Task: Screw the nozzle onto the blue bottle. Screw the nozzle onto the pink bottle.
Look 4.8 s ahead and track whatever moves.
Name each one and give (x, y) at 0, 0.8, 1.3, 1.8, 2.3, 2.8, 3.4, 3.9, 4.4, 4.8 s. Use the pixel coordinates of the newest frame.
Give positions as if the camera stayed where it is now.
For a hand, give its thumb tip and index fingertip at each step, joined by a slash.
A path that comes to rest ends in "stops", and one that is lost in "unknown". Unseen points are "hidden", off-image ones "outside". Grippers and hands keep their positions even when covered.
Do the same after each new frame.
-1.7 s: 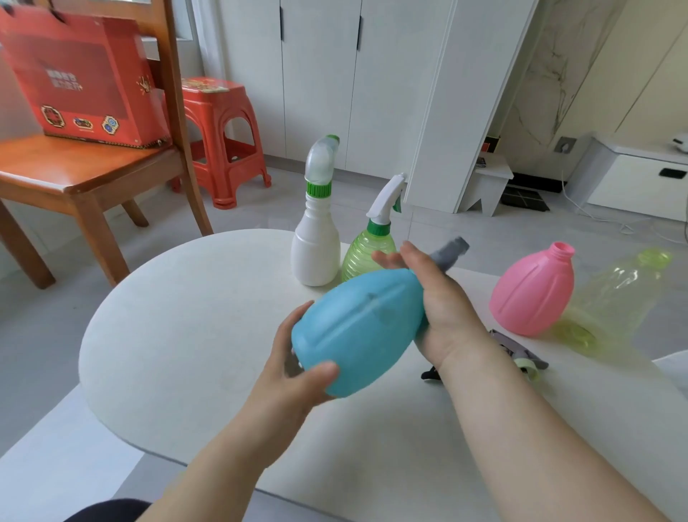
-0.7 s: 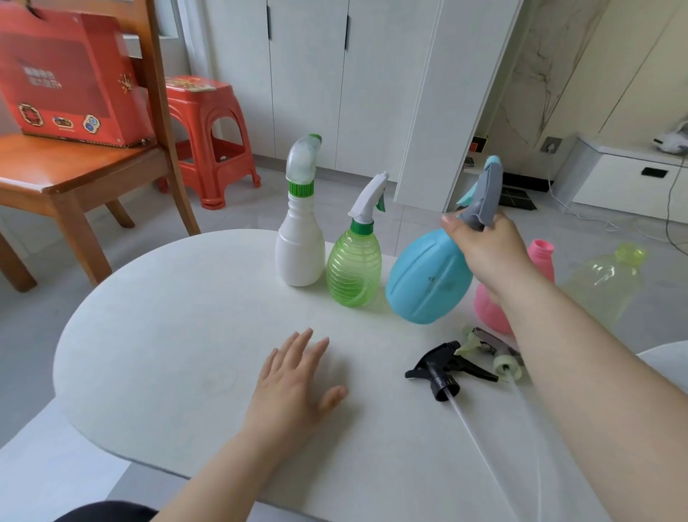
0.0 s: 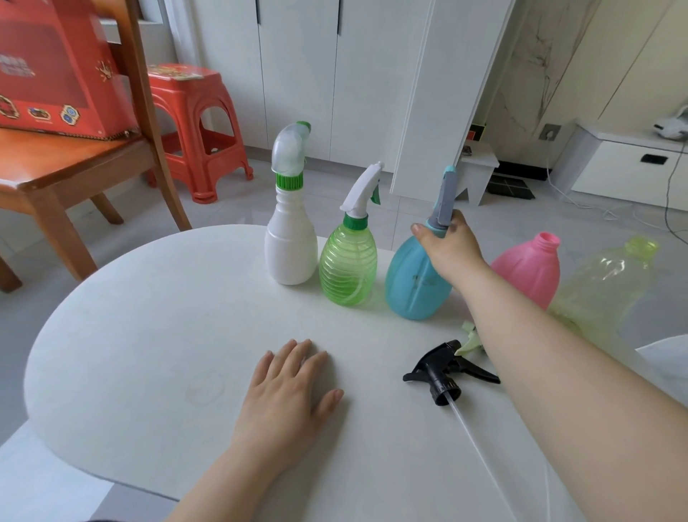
pink bottle: (527, 276) (527, 276) (524, 281) (418, 362) (349, 378) (331, 371) (331, 379) (330, 375) stops
black spray nozzle: (442, 369) (442, 369) (442, 369) (442, 369) (442, 369) (433, 364) (487, 296) (548, 139) (364, 243) (336, 275)
left hand: (338, 378)/(326, 336) (341, 384)/(329, 343) (346, 389)/(330, 348) (404, 441)/(346, 326) (376, 437)/(332, 331) (354, 425)/(308, 318) (355, 431)/(313, 326) (355, 425)/(309, 319) (355, 420)/(307, 314) (357, 420)/(312, 312)
right hand: (412, 220)/(425, 217) (541, 239)/(558, 213) (541, 230)/(559, 205) (425, 282)/(449, 249) (388, 323)/(406, 310) (421, 385)/(430, 374) (475, 316)/(475, 315) (529, 194)/(506, 170) (349, 293)/(346, 270) (328, 324)/(322, 299)

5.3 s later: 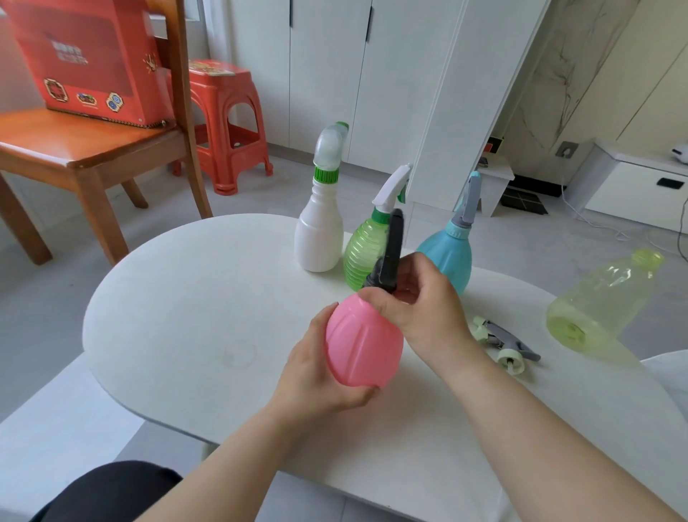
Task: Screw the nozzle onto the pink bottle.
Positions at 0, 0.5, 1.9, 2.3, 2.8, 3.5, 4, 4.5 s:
pink bottle: (363, 342) (354, 329) (365, 314) (363, 331) (357, 312) (354, 326) (353, 329) (347, 328)
black spray nozzle: (389, 258) (428, 262) (451, 255) (440, 237) (453, 239) (463, 257) (461, 253) (452, 260)
left hand: (379, 393)/(351, 301) (351, 325)/(297, 286) (359, 368)/(331, 279) (292, 299)/(354, 310) (340, 350)/(326, 279) (331, 348)/(326, 295) (328, 355)/(327, 299) (321, 343)/(325, 296)
right hand: (354, 289)/(380, 279) (396, 280)/(403, 269) (425, 260)/(422, 261) (413, 268)/(407, 251) (428, 262)/(418, 247) (392, 264)/(383, 259) (393, 257)/(391, 270) (391, 253)/(389, 260)

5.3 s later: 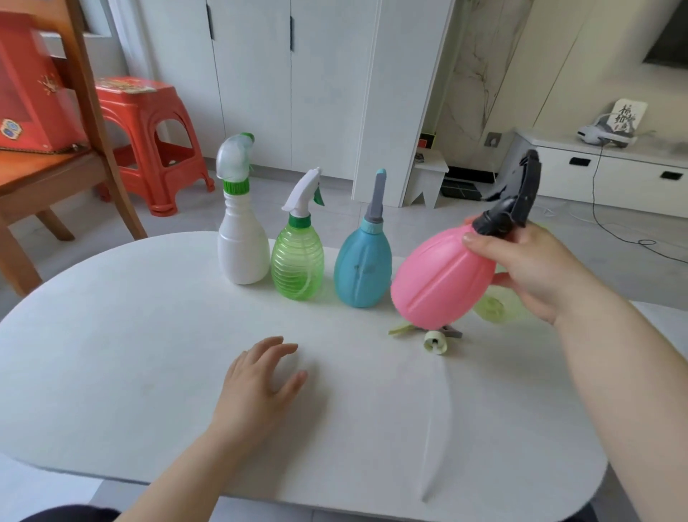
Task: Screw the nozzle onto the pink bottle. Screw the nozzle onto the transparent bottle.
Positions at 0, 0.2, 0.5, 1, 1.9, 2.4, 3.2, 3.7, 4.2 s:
pink bottle: (443, 278) (449, 258) (436, 262) (432, 273) stops
black spray nozzle: (515, 198) (505, 191) (472, 197) (450, 206) (457, 211) stops
transparent yellow-green bottle: (503, 296) (503, 296) (503, 296) (503, 296) (503, 296) (503, 296) (503, 296) (512, 265) (523, 299)
grey and light green spray nozzle: (432, 335) (432, 335) (432, 335) (432, 335) (432, 335) (427, 326) (602, 294) (669, 262) outside
left hand: (301, 367)/(296, 343) (312, 363)/(302, 335) (313, 361)/(303, 333) (315, 363)/(305, 334) (314, 362)/(302, 335) (313, 363)/(301, 337) (511, 323)/(492, 287) (549, 278)/(491, 231) (565, 304)/(522, 263)
right hand: (458, 233)/(460, 220) (457, 219)/(466, 204) (437, 223)/(443, 210) (426, 235)/(431, 224) (466, 285)/(477, 293) (428, 331)/(435, 342) (595, 304)/(591, 303) (649, 273)/(654, 272) (687, 254)/outside

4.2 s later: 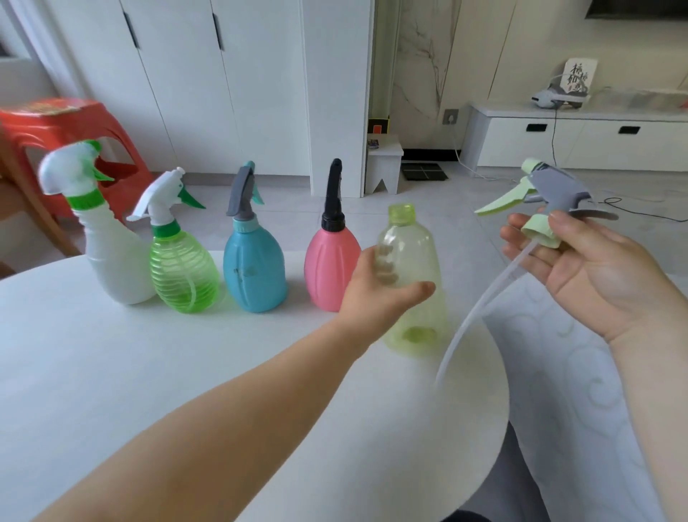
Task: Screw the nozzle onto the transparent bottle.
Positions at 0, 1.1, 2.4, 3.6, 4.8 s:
transparent yellow-green bottle: (410, 282) (47, 373) (133, 367) (134, 357) (105, 372)
grey and light green spray nozzle: (554, 196) (239, 163) (121, 267) (194, 255) (199, 259)
left hand: (436, 283)/(398, 244) (36, 428)/(25, 328) (139, 404)/(96, 320) (151, 417)/(72, 343) outside/(77, 337)
right hand: (543, 212)/(539, 211) (225, 161)/(208, 166) (68, 309)/(108, 303) (134, 255)/(142, 265) (155, 263)/(121, 277)

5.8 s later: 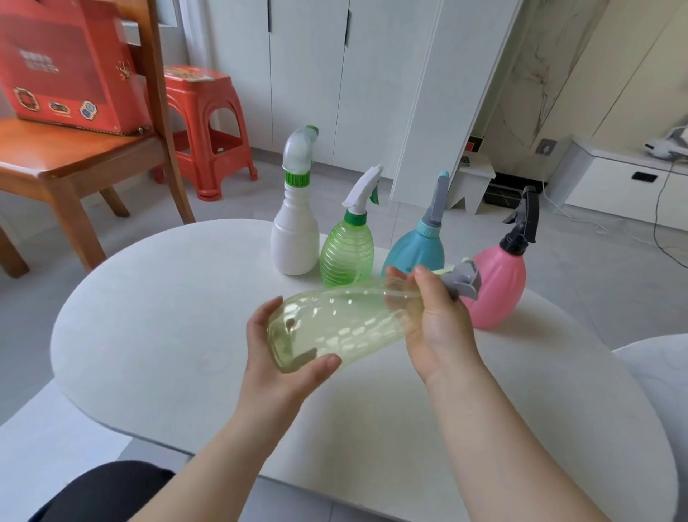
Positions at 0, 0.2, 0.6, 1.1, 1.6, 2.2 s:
transparent yellow-green bottle: (342, 323) (345, 327) (352, 329) (354, 336) (358, 334) (342, 311)
grey and light green spray nozzle: (460, 281) (454, 261) (463, 243) (455, 247) (466, 242) (415, 215)
left hand: (337, 365)/(290, 298) (268, 317)/(320, 309) (334, 385)/(316, 310) (322, 371)/(338, 321) (316, 354)/(349, 324) (311, 325)/(314, 303)
right hand: (409, 265)/(414, 274) (399, 258)/(393, 260) (411, 247)/(397, 251) (388, 259)/(397, 272) (388, 248)/(405, 268) (332, 287)/(364, 260)

